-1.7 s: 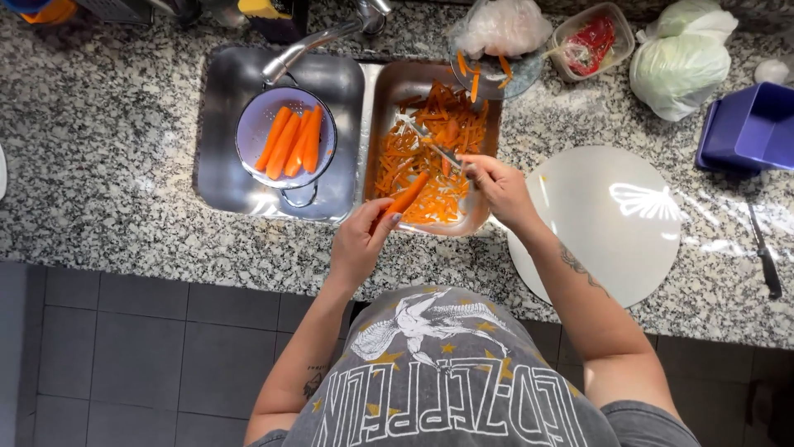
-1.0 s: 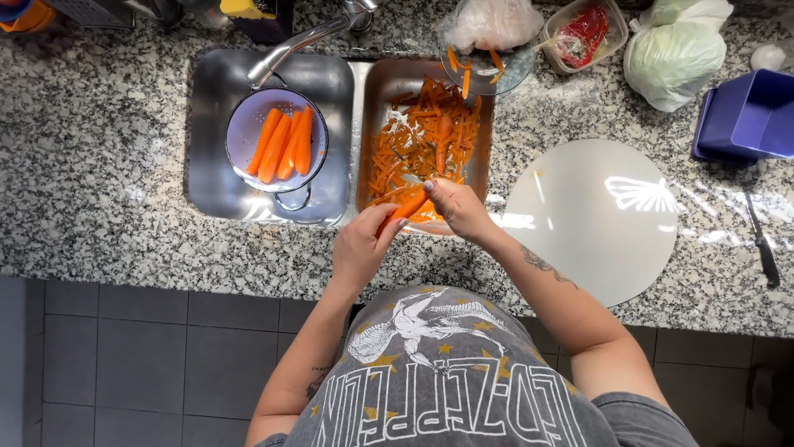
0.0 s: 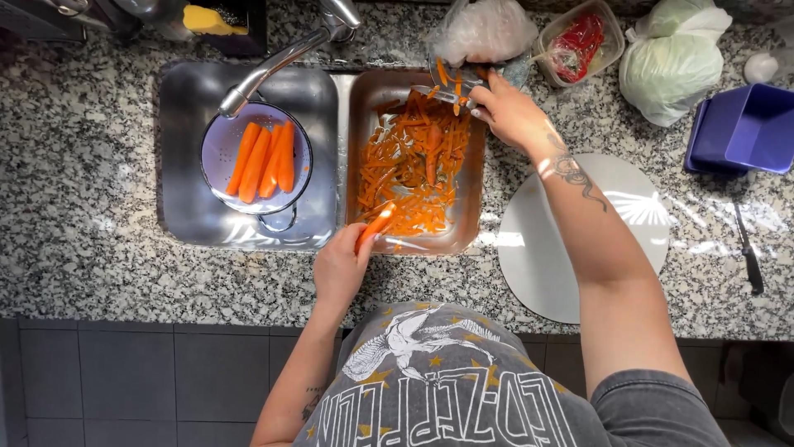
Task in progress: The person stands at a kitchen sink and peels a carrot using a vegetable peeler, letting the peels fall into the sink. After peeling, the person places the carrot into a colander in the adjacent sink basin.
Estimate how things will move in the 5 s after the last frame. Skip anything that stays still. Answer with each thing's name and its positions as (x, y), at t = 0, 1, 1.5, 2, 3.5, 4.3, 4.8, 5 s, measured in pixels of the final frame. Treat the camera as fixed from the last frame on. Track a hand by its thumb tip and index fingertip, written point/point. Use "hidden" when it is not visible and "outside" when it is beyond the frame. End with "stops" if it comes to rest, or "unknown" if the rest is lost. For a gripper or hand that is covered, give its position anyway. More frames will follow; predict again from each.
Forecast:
black-handled vegetable peeler: (462, 101) (418, 133) (422, 140) (461, 172) (457, 177) (441, 190) (453, 183) (420, 216)
large carrot: (375, 227) (379, 226) (352, 224) (404, 225) (394, 239) (391, 242) (386, 227) (379, 234)
left hand: (373, 235)/(368, 230) (378, 239)/(371, 230) (362, 229)/(354, 221) (388, 264)/(387, 226) (391, 264)/(393, 243) (389, 266)/(381, 240) (378, 247)/(383, 235) (368, 246)/(378, 231)
right hand: (478, 113)/(477, 104) (426, 141)/(419, 131) (431, 146)/(421, 135) (435, 194)/(452, 185) (474, 196)/(464, 182) (467, 211)/(453, 197) (460, 207)/(462, 185) (441, 238)/(434, 214)

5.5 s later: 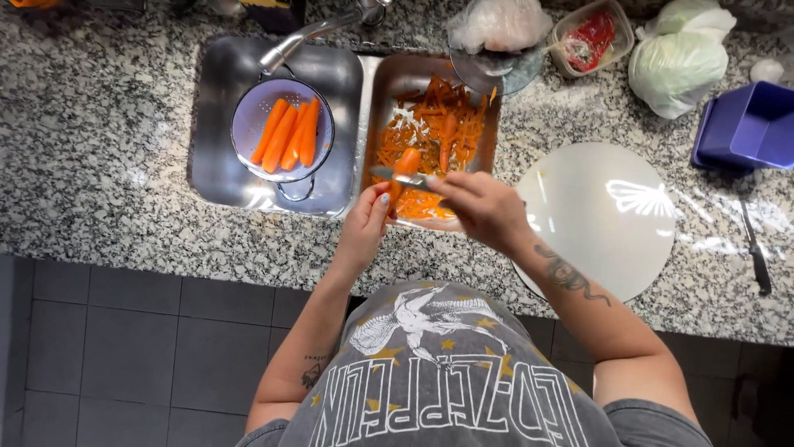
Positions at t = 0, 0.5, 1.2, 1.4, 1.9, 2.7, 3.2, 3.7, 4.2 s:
black-handled vegetable peeler: (417, 181) (446, 145) (463, 145) (413, 189) (451, 149) (417, 180) (429, 166) (433, 172) (473, 137)
right hand: (444, 199)/(431, 188) (468, 164)/(455, 154) (476, 168)/(472, 152) (442, 206)/(429, 190) (467, 172)/(460, 158) (446, 202)/(432, 192) (452, 188)/(441, 176) (449, 197)/(444, 180) (486, 163)/(485, 156)

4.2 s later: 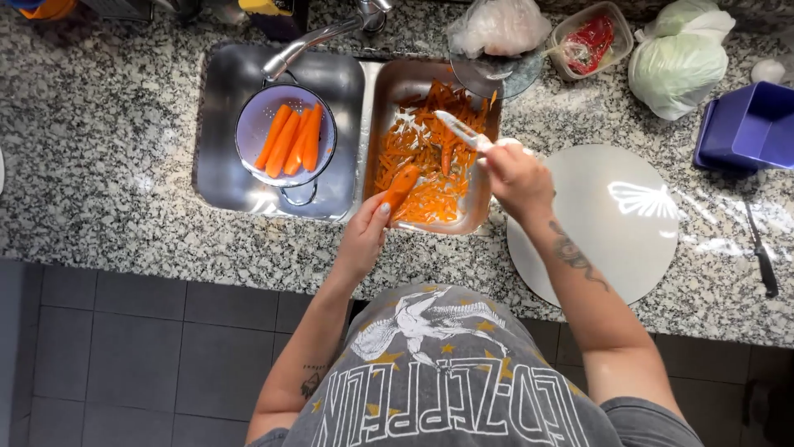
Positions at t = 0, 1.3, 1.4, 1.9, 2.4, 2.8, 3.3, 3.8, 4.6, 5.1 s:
black-handled vegetable peeler: (473, 138) (436, 154) (458, 140) (458, 141) (467, 131) (418, 176) (456, 135) (458, 135) (426, 170) (444, 149)
right hand: (486, 164)/(485, 157) (457, 176)/(448, 166) (477, 163)/(470, 149) (475, 166)/(467, 150) (484, 156)/(480, 140) (444, 197)/(433, 182) (472, 160)/(465, 143) (476, 159)/(468, 144) (449, 189)/(433, 176) (462, 173)/(456, 161)

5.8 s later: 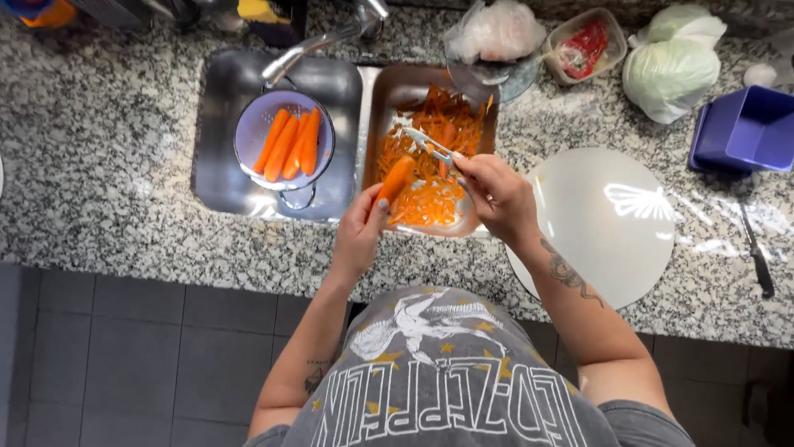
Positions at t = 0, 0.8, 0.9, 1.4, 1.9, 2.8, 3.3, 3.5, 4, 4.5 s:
black-handled vegetable peeler: (443, 154) (428, 174) (437, 155) (434, 175) (427, 167) (453, 146) (432, 169) (447, 181) (452, 138) (479, 147)
large carrot: (393, 186) (396, 193) (399, 190) (415, 213) (414, 197) (394, 198) (398, 152) (383, 141) (437, 176) (458, 188)
left hand: (384, 201)/(388, 189) (390, 208)/(392, 195) (389, 209)/(393, 195) (396, 215)/(418, 203) (399, 204)/(410, 190) (378, 179)/(412, 189) (441, 168)/(410, 158) (429, 152)/(405, 149) (428, 165)/(455, 185) (463, 197)/(448, 189)
right hand: (460, 178)/(453, 163) (455, 193)/(444, 182) (461, 178)/(452, 166) (437, 212)/(445, 191) (428, 185)/(436, 189) (465, 149)/(473, 157) (443, 193)/(443, 179) (460, 206)/(461, 196) (430, 157)/(439, 160) (460, 174)/(483, 184)

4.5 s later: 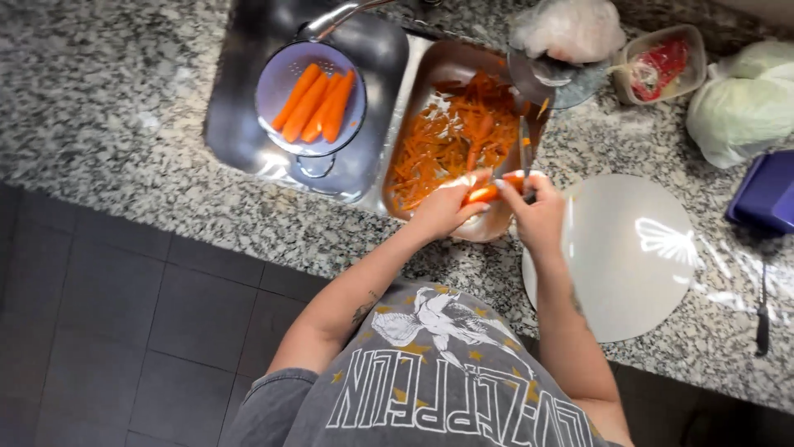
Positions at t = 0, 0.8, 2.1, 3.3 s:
black-handled vegetable peeler: (526, 155) (509, 168) (468, 177) (518, 162)
large carrot: (489, 191) (321, 105) stops
tapered carrot: (478, 142) (478, 142) (448, 176) (461, 205)
left hand: (497, 205)/(479, 191) (466, 163)/(456, 156) (440, 206)/(437, 199) (432, 218)/(441, 205)
right hand: (499, 180)/(520, 195) (513, 198)/(518, 177) (491, 200)/(489, 178) (526, 192)/(531, 177)

